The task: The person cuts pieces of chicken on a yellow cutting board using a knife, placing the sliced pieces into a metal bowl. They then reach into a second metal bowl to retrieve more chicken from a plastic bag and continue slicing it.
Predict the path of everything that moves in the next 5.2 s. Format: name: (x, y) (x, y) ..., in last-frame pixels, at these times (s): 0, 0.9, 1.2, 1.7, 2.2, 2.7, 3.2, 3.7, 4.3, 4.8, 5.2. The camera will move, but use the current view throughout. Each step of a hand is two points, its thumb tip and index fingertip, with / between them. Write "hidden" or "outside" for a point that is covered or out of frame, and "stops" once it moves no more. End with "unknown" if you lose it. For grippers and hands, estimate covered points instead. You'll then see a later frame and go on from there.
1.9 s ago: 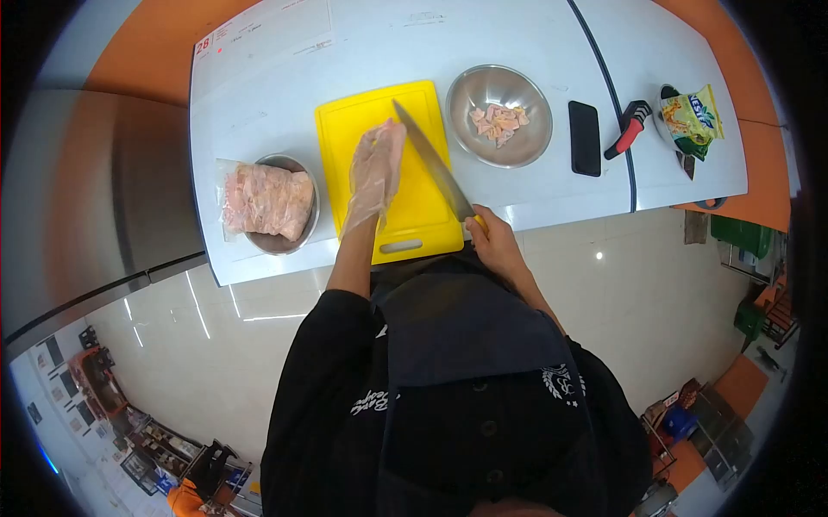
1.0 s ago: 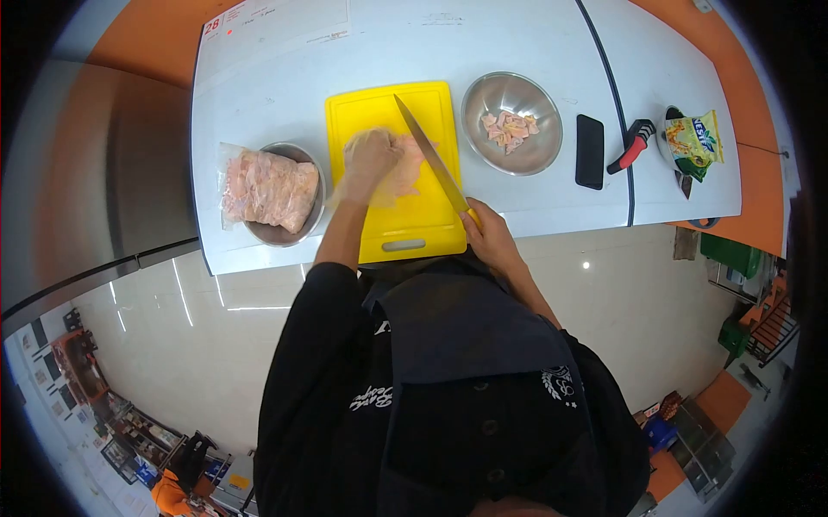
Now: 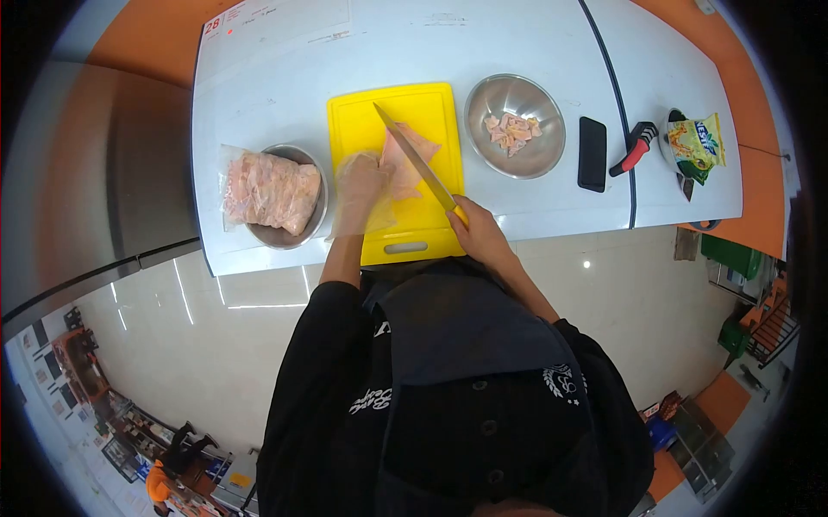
large knife with yellow handle: (428, 176) (440, 172) (438, 172) (437, 173) (437, 177) (426, 178) (422, 183) (416, 191) (392, 134) (394, 137) (397, 157)
broad piece of raw chicken skin: (404, 160) (392, 156) (393, 155) (392, 148) (394, 157) (400, 166) (394, 166) (391, 162) (385, 158) (387, 158) (393, 159)
left hand: (388, 161)/(374, 167) (391, 126)/(389, 121) (376, 117)/(380, 105) (402, 184)/(406, 168) (409, 212)/(405, 199) (380, 170)/(371, 172) (370, 157)/(364, 148) (386, 117)/(381, 114) (381, 126)/(375, 130) stops
right hand: (451, 215)/(453, 200) (458, 209)/(460, 196) (453, 212)/(457, 199) (450, 211)/(456, 197) (446, 213)/(454, 201) (432, 215)/(440, 204) (428, 219)/(436, 209) (412, 230)/(424, 222) (394, 162)/(406, 165) (393, 166)/(404, 164) (398, 196)/(407, 195)

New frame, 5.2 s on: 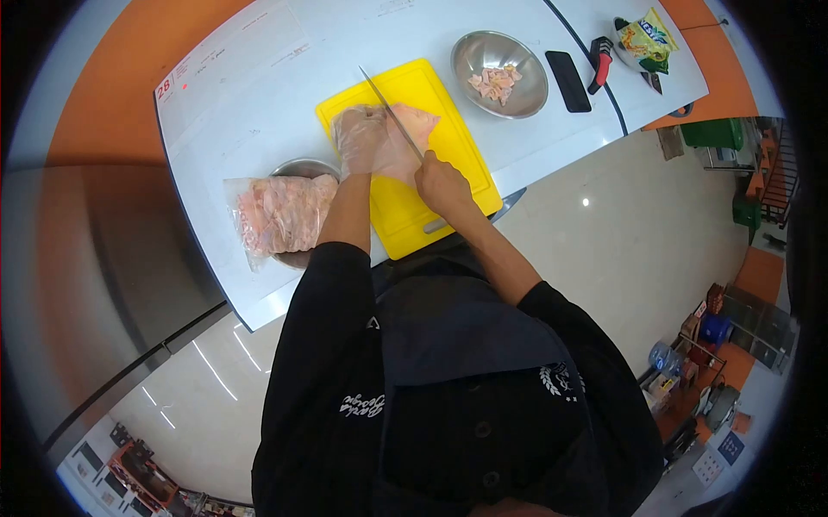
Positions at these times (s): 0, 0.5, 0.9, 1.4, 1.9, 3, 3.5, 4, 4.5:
large knife with yellow handle: (406, 136) (453, 217) (495, 260) (510, 194) (508, 166) (486, 154) (489, 168) (496, 155) (489, 173)
broad piece of raw chicken skin: (400, 142) (405, 148) (410, 147) (404, 158) (401, 159) (413, 140) (392, 154) (392, 145) (371, 84)
left hand: (379, 110)/(373, 118) (390, 117)/(383, 122) (406, 107)/(396, 99) (425, 128)/(416, 117) (411, 123)/(407, 116) (424, 141)/(424, 155) (415, 198)/(395, 203) (377, 160)/(372, 156) (407, 120)/(385, 120)
right hand: (421, 171)/(429, 169) (474, 268)/(484, 267) (516, 299)/(525, 303) (528, 228)/(535, 232) (541, 196)/(545, 196) (526, 171)/(532, 169) (523, 188)/(527, 185) (529, 186)/(536, 186) (524, 201)/(530, 200)

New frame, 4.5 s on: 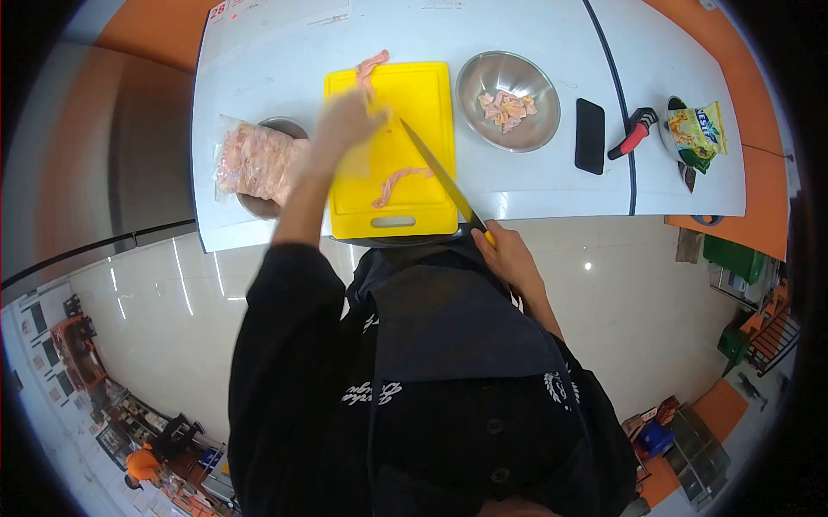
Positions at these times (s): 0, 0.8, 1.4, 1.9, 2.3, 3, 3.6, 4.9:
large knife with yellow handle: (453, 193) (453, 196) (475, 178) (468, 184) (453, 193) (475, 161) (451, 181) (433, 186)
broad piece of raw chicken skin: (369, 70) (369, 70) (374, 60) (362, 99) stops
thin strip of raw chicken skin: (396, 178) (394, 174) (400, 160) (401, 162) (389, 159) (408, 130) (389, 150) (378, 164)
left hand: (390, 114)/(373, 108) (386, 172)/(385, 171) (377, 57)/(363, 62) (393, 149)/(376, 139) (381, 148)/(382, 157) (399, 126)/(401, 127) (364, 186)/(355, 192) (371, 180)/(369, 178)
right hand: (475, 233)/(485, 235) (481, 227)/(488, 226) (497, 222)/(503, 221) (486, 228)/(492, 226) (481, 228)/(489, 227) (502, 208)/(505, 200) (480, 227)/(484, 208) (459, 229)/(470, 223)

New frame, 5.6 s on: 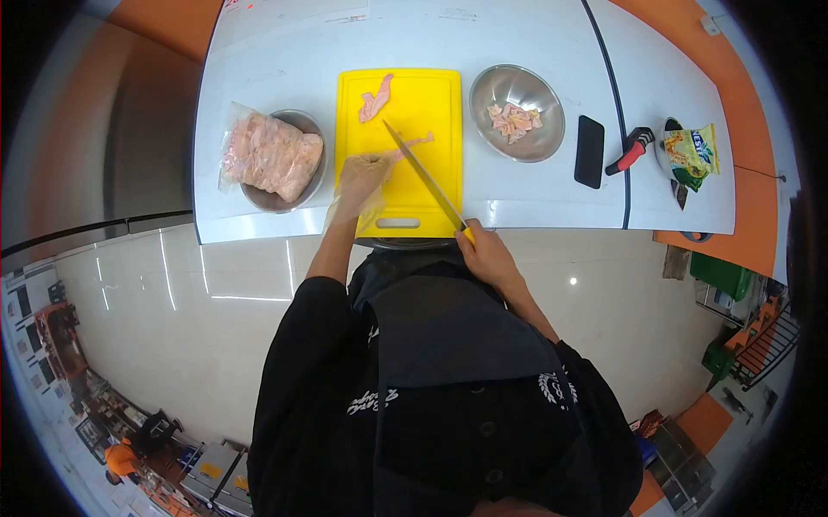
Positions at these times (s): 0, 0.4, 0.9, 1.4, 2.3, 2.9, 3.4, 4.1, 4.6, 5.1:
large knife with yellow handle: (439, 195) (440, 191) (422, 190) (431, 208) (441, 220) (450, 222) (437, 207) (445, 219) (447, 215) (456, 199)
thin strip of raw chicken skin: (395, 155) (390, 161) (384, 163) (380, 164) (375, 161) (375, 155) (379, 170) (378, 174) (380, 179) (399, 157)
left hand: (397, 158)/(391, 168) (372, 168)/(361, 166) (373, 165)/(369, 164) (376, 161)/(374, 164) (358, 149)/(355, 135) (379, 157)/(372, 156) (374, 162)/(377, 157) (383, 166)/(369, 172) (373, 178)/(370, 179) (395, 149)/(398, 146)
right hand: (460, 234)/(468, 228) (456, 232)/(466, 227) (444, 240)/(454, 235) (449, 246)/(462, 246) (461, 259)/(471, 253) (468, 256)/(475, 246) (460, 246)/(468, 237) (464, 256)/(472, 247) (465, 254)/(472, 244) (475, 242)/(481, 231)

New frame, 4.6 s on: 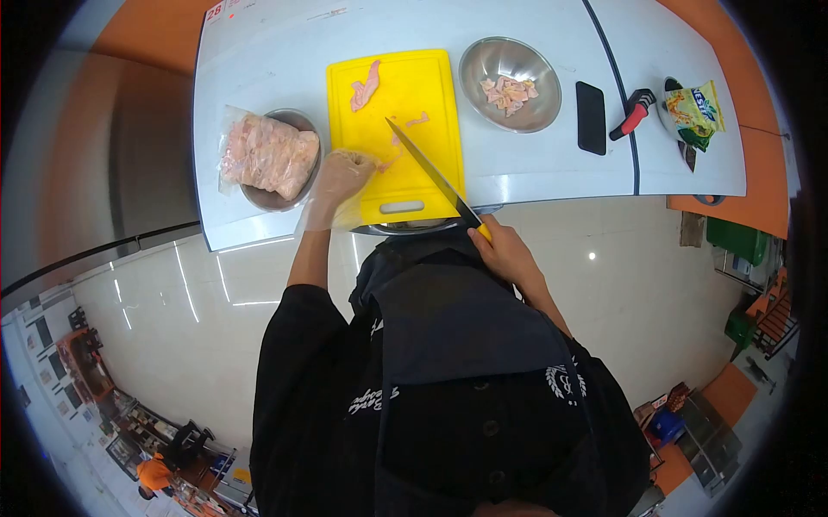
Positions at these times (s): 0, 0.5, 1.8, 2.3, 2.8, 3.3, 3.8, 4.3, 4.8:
large knife with yellow handle: (450, 194) (456, 176) (418, 199) (458, 197) (452, 204) (530, 163) (576, 161) (529, 144) (455, 158)
broad piece of raw chicken skin: (365, 88) (365, 88) (365, 88) (365, 88) (365, 88) (365, 88) (371, 81) (387, 93) (401, 128)
thin strip of raw chicken skin: (379, 165) (393, 140) (375, 155) (378, 157) hidden hidden hidden hidden hidden
left hand: (371, 165)/(369, 167) (386, 132)/(390, 129) (367, 157)/(360, 156) (373, 164)/(367, 165) (379, 156)/(370, 145) (419, 145)/(415, 141) (387, 87)/(375, 80) (387, 75)/(392, 82) (398, 118)/(389, 113)
right hand: (472, 232)/(479, 222) (480, 218)/(486, 207) (435, 235)/(449, 234) (479, 241)/(489, 246) (481, 232)/(488, 239) (545, 212)/(548, 221) (561, 208)/(559, 216) (529, 198)/(527, 205) (473, 193)/(482, 192)

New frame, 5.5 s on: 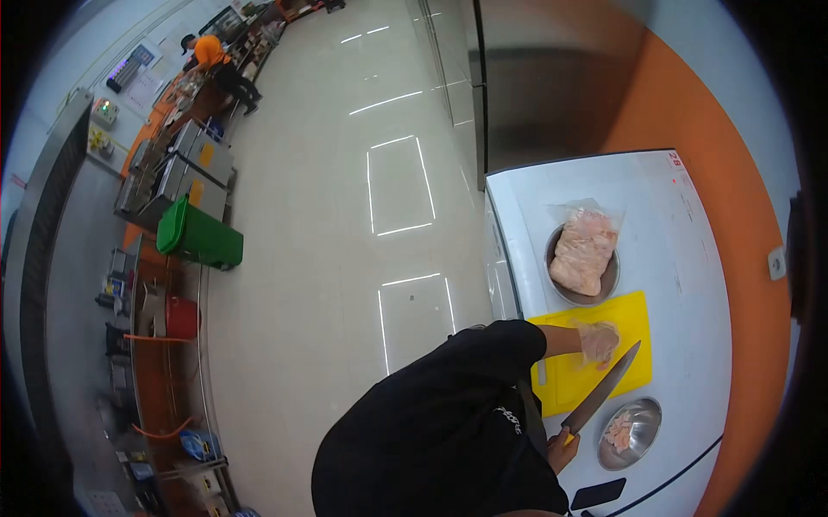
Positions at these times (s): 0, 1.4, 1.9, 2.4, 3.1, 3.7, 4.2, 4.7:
large knife with yellow handle: (591, 402) (574, 399) (585, 413) (579, 407) (579, 407) (594, 415) (581, 395) (595, 373)
broad piece of raw chicken skin: (608, 354) (595, 340) (600, 365) (585, 364) (588, 354) (607, 370) (582, 353) (585, 352)
left hand: (611, 365)/(609, 364) (615, 334)/(607, 341) (586, 395)/(599, 387) (607, 363)/(601, 357) (603, 343)/(601, 338) (622, 375)/(623, 363) (590, 343)/(599, 328) (589, 340)/(598, 332)
right hand: (569, 426)/(564, 431) (554, 424)/(552, 428) (560, 436)/(556, 441) (557, 430)/(557, 435) (559, 432)/(560, 436) (568, 438)/(566, 441) (560, 417)/(559, 421) (571, 394)/(572, 401)

